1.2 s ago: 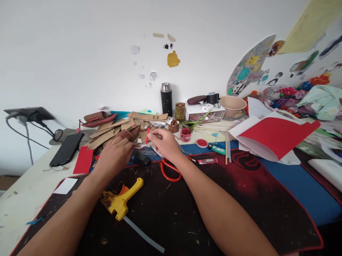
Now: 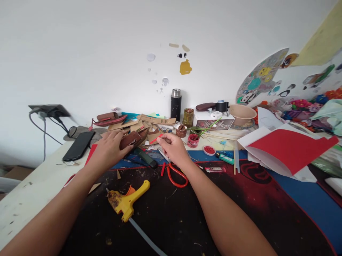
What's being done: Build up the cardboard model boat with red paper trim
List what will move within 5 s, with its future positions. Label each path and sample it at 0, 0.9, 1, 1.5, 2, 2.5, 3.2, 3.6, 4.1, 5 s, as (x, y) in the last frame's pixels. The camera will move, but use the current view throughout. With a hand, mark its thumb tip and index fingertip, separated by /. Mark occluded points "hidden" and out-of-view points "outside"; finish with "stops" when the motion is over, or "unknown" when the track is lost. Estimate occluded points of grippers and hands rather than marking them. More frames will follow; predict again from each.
brown cardboard model boat: (131, 139) (131, 140) (131, 139) (138, 146) (139, 151) (141, 150) (141, 151) (139, 145) (143, 144) (137, 140)
small red paper strip: (156, 139) (149, 163) stops
left hand: (132, 144)/(129, 134) (132, 146)/(128, 133) (132, 145)/(128, 132) (142, 153)/(141, 140) (146, 157)/(145, 145) (146, 157)/(146, 146) (142, 157)/(143, 147) (141, 152)/(138, 138) (143, 153)/(142, 137) (138, 147)/(135, 133)
right hand: (156, 138)/(158, 142) (153, 160)/(156, 164) (153, 156)/(156, 160) (151, 149)/(151, 144) (149, 151)/(149, 152) (152, 149)/(152, 149) (165, 137)/(165, 138) (155, 147)/(155, 147) (150, 149)/(150, 149) (147, 154)/(149, 156)

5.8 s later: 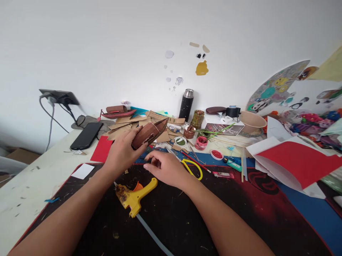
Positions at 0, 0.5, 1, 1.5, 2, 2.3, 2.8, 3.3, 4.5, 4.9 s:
brown cardboard model boat: (148, 135) (152, 136) (156, 141) (150, 138) (151, 138) (151, 139) (152, 142) (152, 142) (149, 140) (150, 141)
left hand: (146, 141)/(142, 128) (152, 143)/(147, 128) (150, 138)/(153, 129) (152, 139)/(152, 130) (153, 140)/(151, 130) (155, 142)/(152, 130) (157, 146)/(152, 132) (157, 145)/(151, 131) (146, 139)/(148, 138) (146, 140)/(149, 138)
right hand: (145, 165)/(145, 164) (157, 139)/(159, 145) (163, 136)/(164, 149) (162, 136)/(163, 142) (158, 145)/(160, 147) (158, 147)/(160, 149) (158, 151)/(158, 150) (160, 150)/(160, 149) (166, 145)/(169, 151) (159, 148)/(162, 151)

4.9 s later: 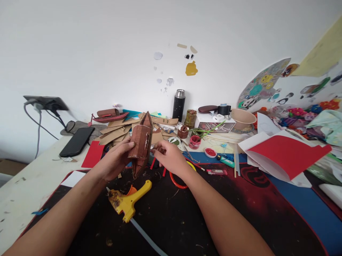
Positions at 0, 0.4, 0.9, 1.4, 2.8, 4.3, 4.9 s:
brown cardboard model boat: (142, 143) (144, 145) (145, 146) (144, 145) (114, 127) (96, 122) (124, 133)
yellow hot glue gun: (127, 201) (127, 201) (127, 201) (127, 201) (127, 201) (153, 146) (156, 145)
left hand: (137, 143)/(142, 140) (141, 145)/(145, 136) (145, 147)/(147, 134) (141, 145)/(145, 136) (109, 126)/(114, 125) (85, 121)/(94, 117) (116, 134)/(120, 133)
right hand: (152, 150)/(156, 153) (153, 139)/(160, 150) (149, 143)/(158, 154) (142, 149)/(155, 156) (130, 180)/(137, 170) (149, 145)/(156, 158) (152, 142)/(152, 160)

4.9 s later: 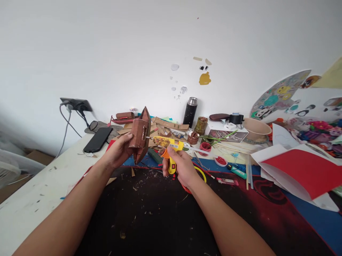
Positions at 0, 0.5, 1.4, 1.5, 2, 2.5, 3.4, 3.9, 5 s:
brown cardboard model boat: (140, 135) (144, 139) (146, 143) (146, 143) (146, 143) (146, 143) (145, 141) (144, 140) hidden
left hand: (133, 135)/(137, 135) (139, 140)/(145, 134) stops
right hand: (167, 145)/(165, 162) (169, 142)/(170, 166) (169, 141)/(174, 169) (169, 141)/(174, 169) (168, 142)/(174, 169) (169, 142)/(174, 168) (166, 144)/(172, 169) (164, 145)/(168, 165) (162, 148)/(169, 169)

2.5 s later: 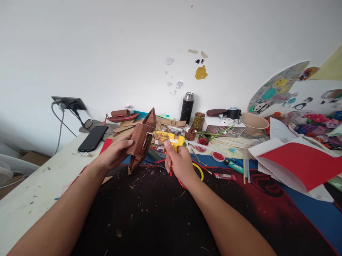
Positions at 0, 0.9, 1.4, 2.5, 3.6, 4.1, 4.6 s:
brown cardboard model boat: (142, 141) (140, 139) (140, 138) hidden (137, 135) stops
yellow hot glue gun: (170, 142) (168, 143) (167, 144) (165, 145) (163, 146) (164, 145) (165, 144)
right hand: (164, 138)/(171, 165) (161, 141)/(168, 166) (159, 142)/(164, 162) (157, 145)/(165, 166) (155, 145)/(163, 166) (156, 145)/(164, 166) (158, 144)/(167, 167)

